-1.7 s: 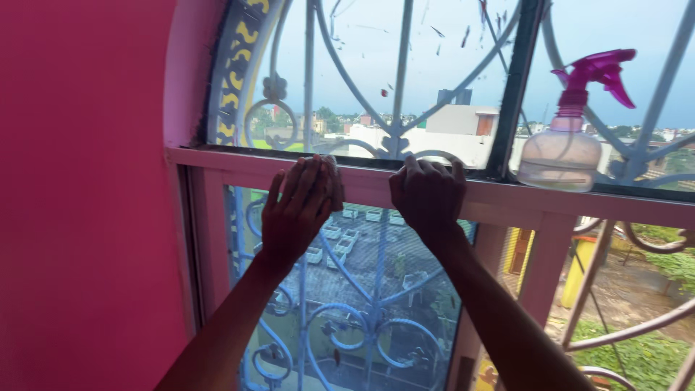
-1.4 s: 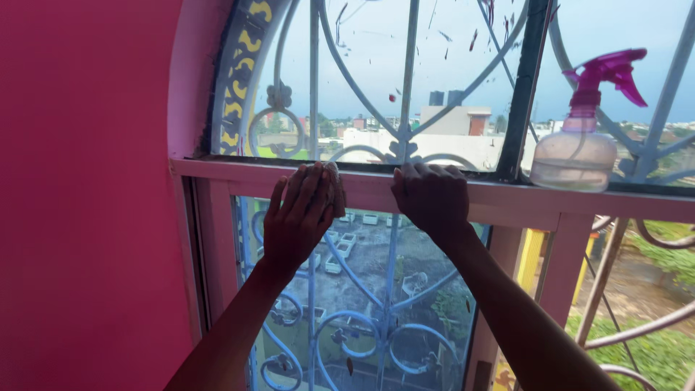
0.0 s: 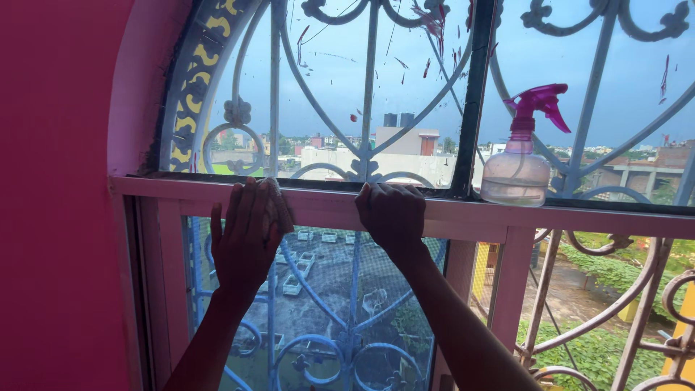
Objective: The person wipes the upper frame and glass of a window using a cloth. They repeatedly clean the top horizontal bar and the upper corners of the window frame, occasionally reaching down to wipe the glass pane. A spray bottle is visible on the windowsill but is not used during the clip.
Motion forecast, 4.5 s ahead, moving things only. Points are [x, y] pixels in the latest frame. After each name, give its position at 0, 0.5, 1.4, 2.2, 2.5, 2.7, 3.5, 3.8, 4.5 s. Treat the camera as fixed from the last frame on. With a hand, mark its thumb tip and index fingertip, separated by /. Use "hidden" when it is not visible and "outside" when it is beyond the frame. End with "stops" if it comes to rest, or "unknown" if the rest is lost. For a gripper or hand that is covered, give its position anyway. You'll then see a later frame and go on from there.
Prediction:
grey wiping cloth: [277, 203] [259, 204] [270, 200] [298, 203] [275, 198] [246, 195] [156, 192] [152, 195] [205, 196]
left hand: [274, 220]/[262, 187] [255, 217]/[239, 187] [281, 212]/[256, 184] [298, 210]/[288, 183] [274, 207]/[264, 181] [245, 202]/[233, 177] [151, 192]/[131, 172] [146, 192]/[129, 172] [207, 201]/[197, 174]

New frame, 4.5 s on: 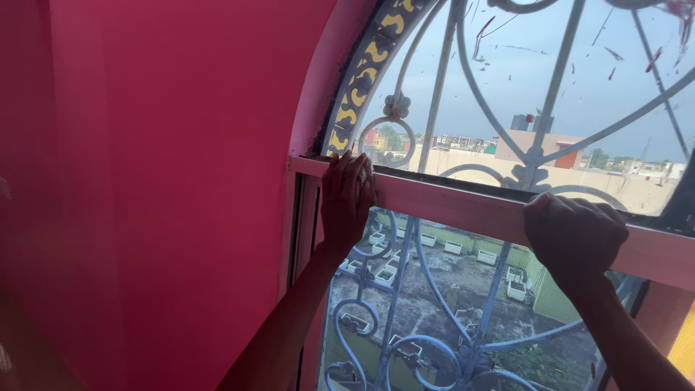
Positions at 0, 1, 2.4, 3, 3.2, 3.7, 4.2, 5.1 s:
grey wiping cloth: [365, 178] [341, 199] [428, 240] [534, 265] [569, 285] [583, 320] [620, 337] outside
sliding mesh window panel: [489, 315] [489, 315] [565, 374] outside outside outside outside outside
left hand: [366, 184]/[361, 157] [345, 208]/[320, 183] [434, 249]/[411, 218] [553, 277]/[511, 244] [581, 280]/[541, 250] [586, 274]/[552, 264] [633, 286]/[602, 294] outside/[673, 308]
right hand: [550, 202]/[554, 222] [555, 206]/[556, 219] [471, 305]/[451, 260] [520, 348]/[559, 276] [541, 336]/[597, 281] [570, 345]/[589, 302] [610, 366]/[641, 325] outside

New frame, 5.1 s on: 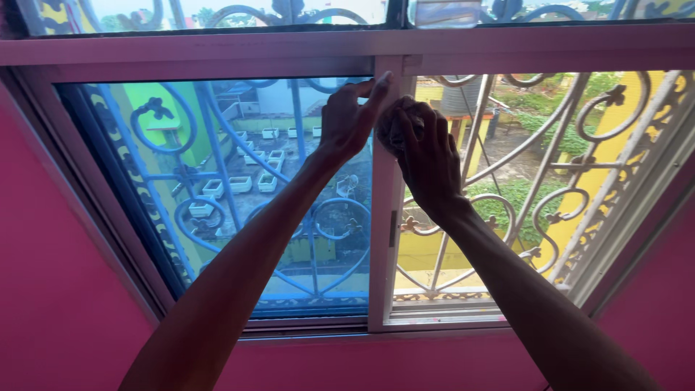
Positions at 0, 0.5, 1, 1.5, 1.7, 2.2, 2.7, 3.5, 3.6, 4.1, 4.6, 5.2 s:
grey wiping cloth: [397, 124] [398, 124] [363, 117] [343, 118] [322, 54] [211, 14] [114, 22] [112, 29] [108, 28] [89, 22] [79, 19] [94, 21]
sliding mesh window panel: [505, 206] [510, 207] [151, 201] stops
left hand: [389, 78]/[376, 86] [372, 81]/[375, 96] [337, 99]/[350, 108] [312, 152]/[309, 123] [243, 125]/[237, 91] [20, 30]/outside outside outside outside outside outside outside
right hand: [401, 152]/[400, 109] [387, 137]/[403, 97] [356, 141]/[361, 104] [340, 133]/[336, 119] [313, 72]/[323, 33] [207, 23]/outside [112, 21]/[113, 6] [112, 36]/[106, 8] [111, 37]/[100, 3] [90, 27]/[83, 0] [83, 26]/outside [96, 27]/outside

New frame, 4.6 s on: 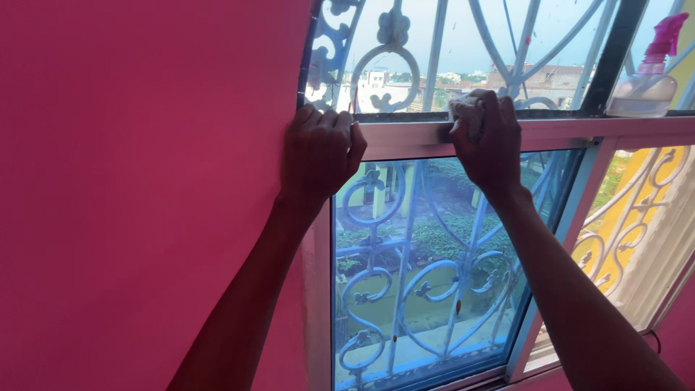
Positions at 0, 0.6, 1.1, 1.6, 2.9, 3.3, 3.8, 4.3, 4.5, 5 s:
grey wiping cloth: [467, 115] [463, 116] [463, 114] [466, 112] [462, 115] [461, 115] [464, 115] [379, 124] [342, 126] [315, 127]
left hand: [352, 122]/[340, 137] [348, 135]/[344, 121] [349, 166]/[350, 111] [349, 163]/[355, 114] [323, 141]/[333, 101] [318, 140]/[324, 109] [315, 147]/[325, 114] [286, 138]/[309, 86] [284, 134]/[305, 86] [309, 146]/[301, 87]
right hand: [461, 120]/[471, 100] [458, 120]/[471, 96] [455, 116]/[472, 97] [456, 118]/[468, 97] [455, 119]/[472, 97] [453, 121]/[472, 96] [454, 119]/[469, 101] [375, 126]/[392, 96] [337, 133]/[353, 97] [307, 158]/[311, 125]

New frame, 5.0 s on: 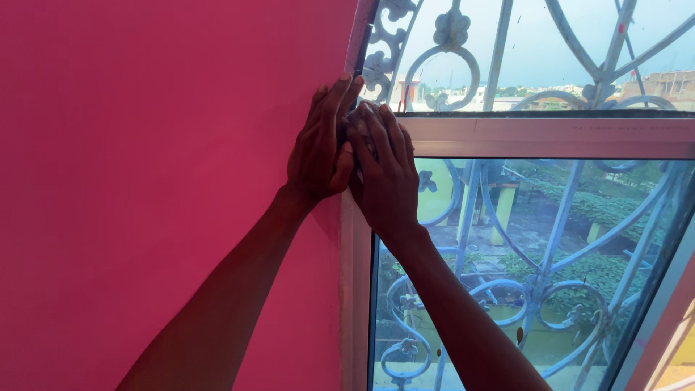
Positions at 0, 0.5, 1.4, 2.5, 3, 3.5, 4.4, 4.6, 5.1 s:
grey wiping cloth: [358, 122] [359, 145] [438, 130] [407, 132] [488, 129] [531, 126] [534, 128] [511, 123] [486, 121]
left hand: [348, 140]/[343, 79] [348, 146]/[345, 81] [345, 146]/[361, 101] [345, 147]/[361, 116] [354, 145]/[371, 109] [358, 138]/[376, 108] [364, 147]/[374, 109] [358, 150]/[374, 110] [349, 149]/[372, 111]
right hand: [349, 153]/[354, 119] [353, 187]/[348, 161] [451, 157]/[435, 119] [417, 150]/[410, 115] [495, 151]/[497, 110] [532, 144]/[538, 108] [519, 139]/[537, 106] [497, 128]/[511, 105] [469, 128]/[485, 118]

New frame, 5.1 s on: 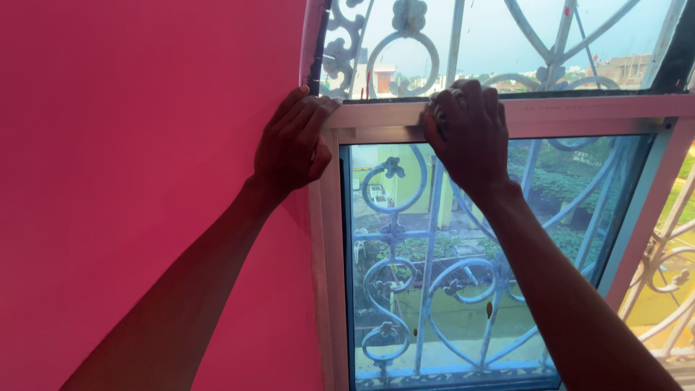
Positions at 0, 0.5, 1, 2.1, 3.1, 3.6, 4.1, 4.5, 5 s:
grey wiping cloth: [441, 109] [497, 110] [518, 109] [571, 112] [613, 113] [609, 114] [497, 107] [407, 113] [348, 141]
left hand: [314, 140]/[333, 102] [315, 136]/[335, 101] [316, 137]/[335, 102] [315, 136]/[335, 101] [322, 138]/[337, 100] [332, 146]/[339, 96] [315, 134]/[342, 94] [312, 134]/[335, 99] [322, 124]/[331, 102]
right hand: [426, 116]/[440, 106] [484, 108]/[496, 105] [505, 112]/[516, 105] [560, 112]/[571, 103] [601, 114]/[618, 93] [603, 111]/[618, 94] [480, 111]/[495, 92] [389, 129]/[411, 87] [337, 161]/[339, 128]

